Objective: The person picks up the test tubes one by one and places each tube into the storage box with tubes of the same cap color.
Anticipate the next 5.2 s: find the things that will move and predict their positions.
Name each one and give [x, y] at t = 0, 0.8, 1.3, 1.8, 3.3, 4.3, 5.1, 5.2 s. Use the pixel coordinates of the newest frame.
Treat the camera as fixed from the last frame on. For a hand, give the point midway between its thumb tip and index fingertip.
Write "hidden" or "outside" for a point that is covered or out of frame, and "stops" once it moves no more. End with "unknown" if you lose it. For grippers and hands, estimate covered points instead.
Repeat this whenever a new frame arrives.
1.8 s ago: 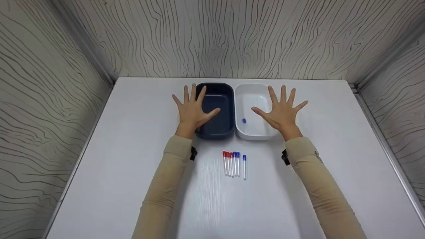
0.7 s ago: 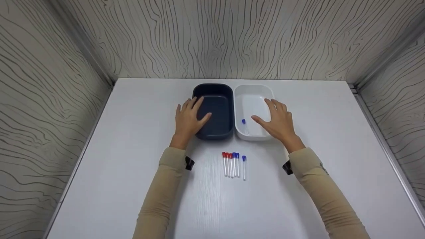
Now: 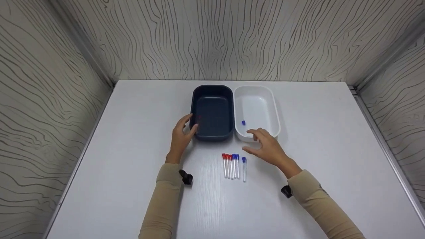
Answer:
red-capped test tube: [224, 165] [224, 165] [224, 165] [219, 166] [191, 170] stops
red-capped test tube: [228, 166] [228, 166] [228, 166] [230, 165] [217, 128] [209, 122] [208, 127] [208, 127]
right hand: [250, 146] [237, 172] [235, 173] [235, 171] [221, 133] [213, 128] [214, 132] [214, 132]

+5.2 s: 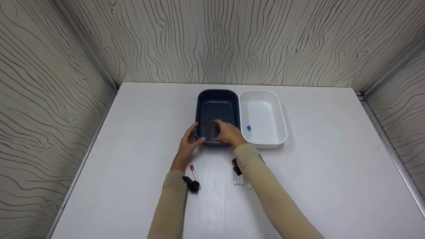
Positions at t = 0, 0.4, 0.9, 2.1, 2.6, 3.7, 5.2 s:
right hand: [219, 136] [218, 136] [218, 136] [232, 161] [237, 172] [238, 178] [235, 172]

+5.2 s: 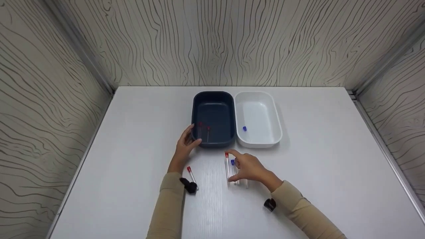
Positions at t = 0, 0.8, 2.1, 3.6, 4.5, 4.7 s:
red-capped test tube: [228, 167] [226, 154] [218, 130] [210, 131] [205, 135] [205, 135]
right hand: [232, 172] [229, 159] [222, 135] [215, 136] stops

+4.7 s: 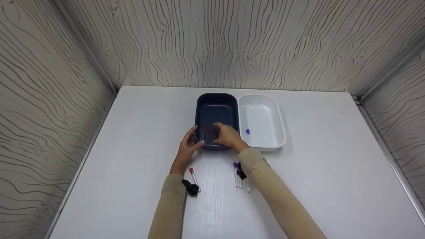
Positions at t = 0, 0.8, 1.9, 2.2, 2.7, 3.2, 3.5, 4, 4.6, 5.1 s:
red-capped test tube: [195, 179] [195, 179] [195, 179] [195, 179] [195, 179] [194, 181] [195, 182] [197, 181] [200, 177] [206, 170]
right hand: [218, 139] [217, 148] [204, 189] [203, 189] [200, 188] [199, 189] [200, 189] [201, 187] [204, 184] [209, 176]

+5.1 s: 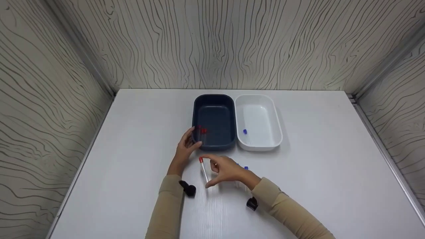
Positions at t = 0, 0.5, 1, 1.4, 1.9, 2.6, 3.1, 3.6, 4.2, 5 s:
red-capped test tube: [205, 171] [211, 156] [212, 146] [213, 136] [211, 130] [210, 131] [211, 134] [210, 138] stops
right hand: [208, 176] [214, 161] [215, 151] [217, 142] [215, 136] [214, 137] [216, 139] [215, 139] [220, 137] [261, 139]

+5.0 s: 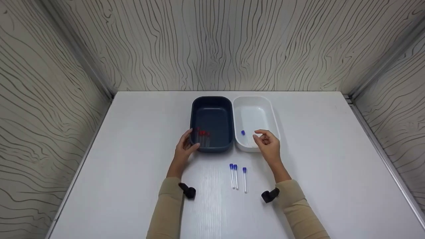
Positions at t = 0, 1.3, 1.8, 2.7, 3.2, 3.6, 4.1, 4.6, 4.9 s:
blue-capped test tube: [232, 176] [232, 176] [232, 176] [232, 176] [232, 176] [232, 175] [232, 173] [235, 167] [238, 162]
left hand: [201, 142] [198, 153] [219, 170] [237, 180] [238, 180] [237, 180] [237, 178] [240, 172] [244, 167]
right hand: [259, 140] [278, 142] stops

